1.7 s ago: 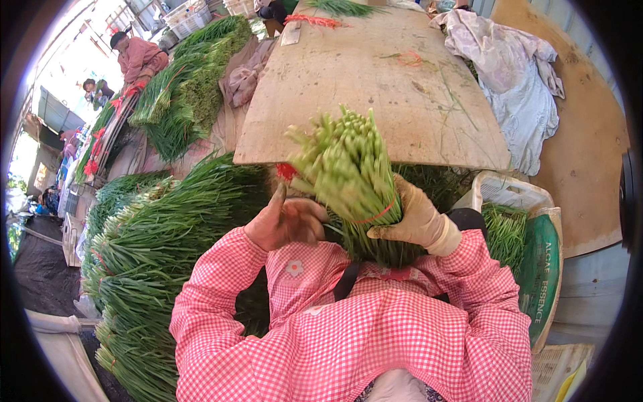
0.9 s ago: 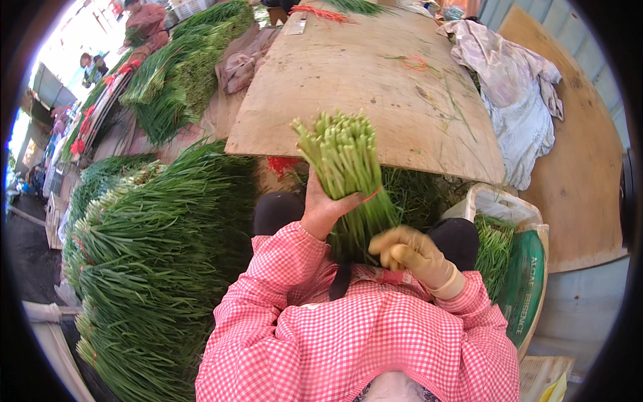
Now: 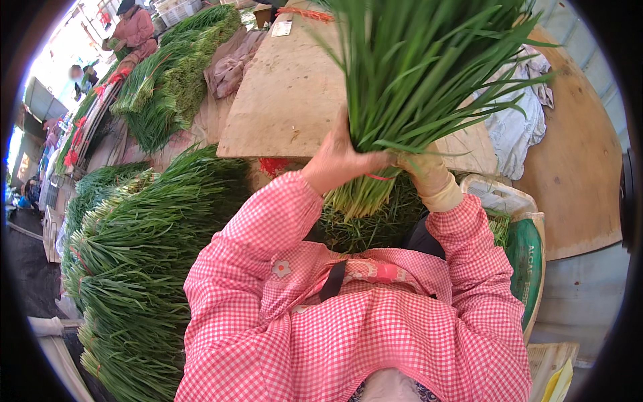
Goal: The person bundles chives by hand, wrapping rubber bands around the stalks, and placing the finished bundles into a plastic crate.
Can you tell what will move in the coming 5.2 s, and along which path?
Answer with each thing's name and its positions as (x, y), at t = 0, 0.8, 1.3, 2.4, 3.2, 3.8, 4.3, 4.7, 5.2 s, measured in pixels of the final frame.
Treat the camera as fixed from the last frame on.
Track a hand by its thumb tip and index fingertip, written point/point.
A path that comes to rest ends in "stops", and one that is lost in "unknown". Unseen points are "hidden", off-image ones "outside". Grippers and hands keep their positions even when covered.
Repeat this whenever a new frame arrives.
tied bundle of green chives: (397, 106) (337, 84) (334, 66) (331, 130) (330, 130) (330, 123) stops
left hand: (390, 160)/(366, 96) (311, 109)/(312, 97) (316, 78)/(322, 66) (306, 159)/(304, 156) (345, 169)/(341, 164) (352, 172)/(345, 160) (359, 169)/(345, 161) (354, 162)/(355, 157) (342, 151)/(364, 155)
right hand: (385, 153)/(386, 129) (330, 120)/(329, 104) (337, 79)/(335, 66) (356, 130)/(364, 123) (349, 168)/(353, 161) (351, 154)/(354, 148) (356, 144)/(361, 142) (371, 173)/(358, 182) (379, 159)/(366, 174)

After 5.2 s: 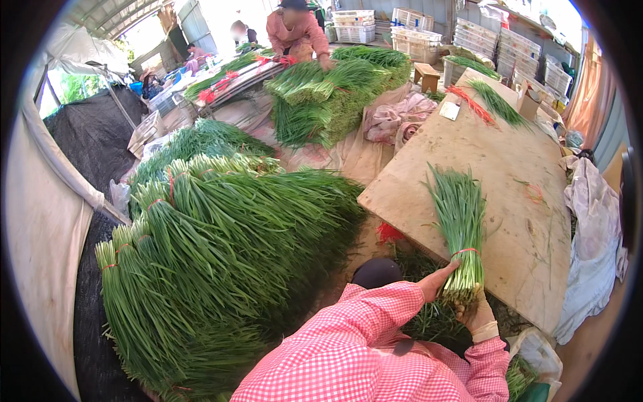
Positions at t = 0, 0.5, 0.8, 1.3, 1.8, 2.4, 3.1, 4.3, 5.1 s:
tied bundle of green chives: (462, 229) (464, 232) (468, 232) (470, 238) (471, 241) (470, 237) (495, 268) (483, 270) (480, 266)
left hand: (459, 260)/(471, 270) (467, 265)/(478, 270) (473, 266)/(483, 268) (468, 252)/(481, 256) (470, 257)/(479, 261) (459, 264)/(470, 269) (469, 302)/(475, 276) (464, 273)/(465, 268) (464, 275)/(463, 268)
right hand: (481, 282)/(464, 288) (487, 292)/(457, 304) (477, 301)/(464, 307) (438, 335)/(430, 343) (465, 293)/(472, 301) (472, 333)/(475, 325) (500, 285)/(494, 274) (497, 285)/(493, 279) (496, 267)/(508, 247)

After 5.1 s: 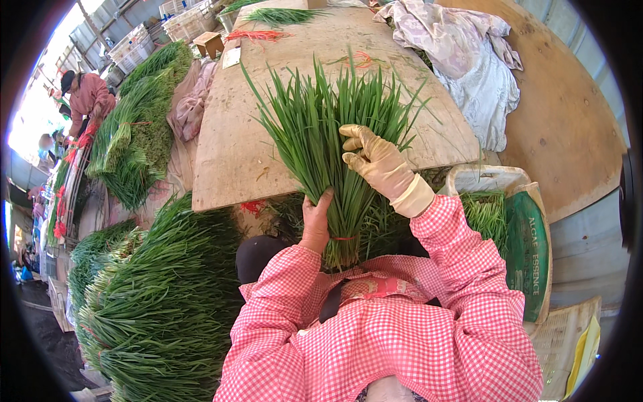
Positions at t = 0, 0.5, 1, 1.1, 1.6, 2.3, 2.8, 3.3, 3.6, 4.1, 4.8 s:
tied bundle of green chives: (337, 169) (343, 169) (341, 169) (341, 170) (341, 174) (339, 172) (345, 175) (331, 173) (310, 171) (341, 162) (343, 161)
left hand: (329, 189)/(326, 181) (335, 192)/(330, 183) (331, 188)/(331, 181) (331, 190)/(330, 183) (327, 188)/(329, 182) (325, 188)/(326, 184) (330, 191)/(331, 187) (316, 189)/(322, 182) (294, 180)/(320, 167) (328, 178)/(345, 176) (351, 185)/(322, 165)
right hand: (347, 159)/(344, 131) (343, 140)/(356, 139) (388, 121)/(383, 129) (395, 115)/(390, 125) (353, 155)/(361, 158) (349, 140)/(338, 133) (343, 160)/(348, 149) (395, 123)/(383, 123) (400, 182)/(401, 177) (370, 161)/(347, 166) (364, 161)/(356, 160)

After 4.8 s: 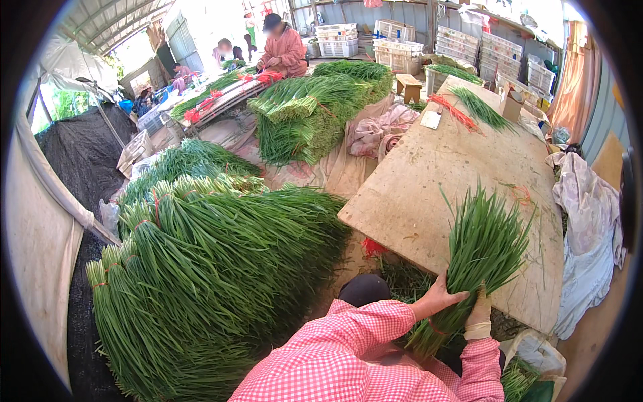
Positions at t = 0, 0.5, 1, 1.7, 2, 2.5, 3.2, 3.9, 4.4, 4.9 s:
tied bundle of green chives: (470, 271) (461, 273) (458, 278) (458, 283) (449, 277) (456, 278) (446, 267) (410, 250) (340, 292) (161, 273)
left hand: (465, 293)/(454, 263) (452, 285)/(449, 270) (451, 288)/(451, 276) (443, 276)/(443, 269) (440, 272)/(439, 267) (444, 284)/(444, 277) (433, 260)/(441, 260) (338, 266)/(318, 246) (338, 311)/(322, 271) (148, 267)/(144, 263)
right hand: (483, 282)/(476, 277) (480, 283)/(474, 279) (477, 286)/(477, 280) (485, 285)/(481, 279) (497, 286)/(496, 279) (463, 281)/(474, 269) (524, 280)/(513, 274) (452, 267)/(426, 271) (374, 282)/(359, 296) (400, 274)/(380, 288)

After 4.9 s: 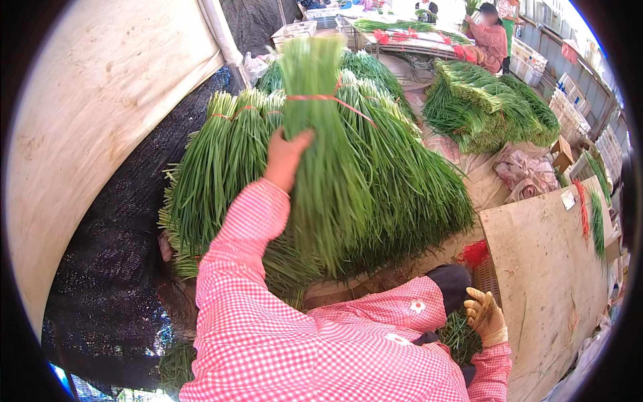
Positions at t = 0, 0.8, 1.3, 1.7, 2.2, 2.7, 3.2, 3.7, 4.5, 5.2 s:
tied bundle of green chives: (320, 146) (302, 167) hidden hidden hidden hidden hidden hidden hidden hidden
red plastic tie string: hidden hidden hidden hidden hidden hidden hidden hidden (481, 258) (515, 290)
left hand: (316, 133)/(303, 126) (299, 134)/(295, 115) (432, 252)/(434, 249) (468, 247)/(468, 242) (468, 247)/(468, 244) (466, 261)/(465, 260) (467, 243)/(465, 245) (465, 227)/(467, 230) (475, 241)/(466, 246) (518, 269)/(517, 270)
right hand: (493, 292)/(472, 291) (463, 330)/(456, 327) (442, 341)/(438, 341) (428, 364)/(428, 361) (423, 365)/(425, 362) (433, 357)/(430, 357) (426, 359)/(427, 358) (426, 359)/(426, 358) (478, 335)/(486, 327) (520, 309)/(519, 312)

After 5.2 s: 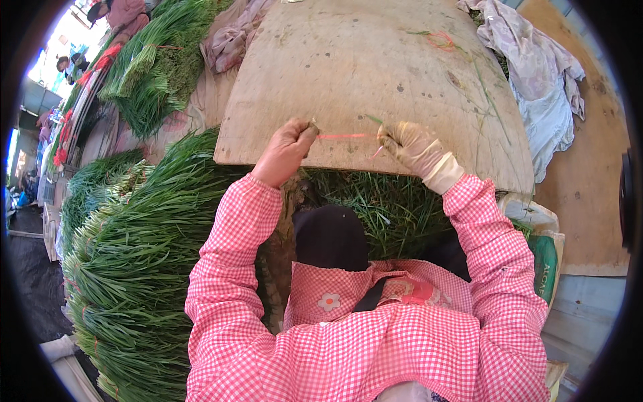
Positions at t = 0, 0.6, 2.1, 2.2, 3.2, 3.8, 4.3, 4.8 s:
red plastic tie string: (348, 136) (356, 108) stops
handful of loose chives: hidden hidden (452, 303) (452, 303) (454, 307) (448, 303) (445, 300) (470, 310)
left hand: (314, 128)/(318, 126) (272, 207)/(269, 201) (231, 162)/(225, 151) (248, 136)/(246, 128) (347, 136)/(341, 132) (343, 139)/(341, 134) (347, 147)/(344, 141) (345, 146)/(341, 139)
right hand: (382, 136)/(387, 137) (417, 134)/(420, 107) (434, 340)/(449, 342) (433, 341)/(448, 344) (433, 345)/(433, 349) (419, 342)/(431, 339) (414, 335)/(431, 337) (450, 344)/(446, 348)

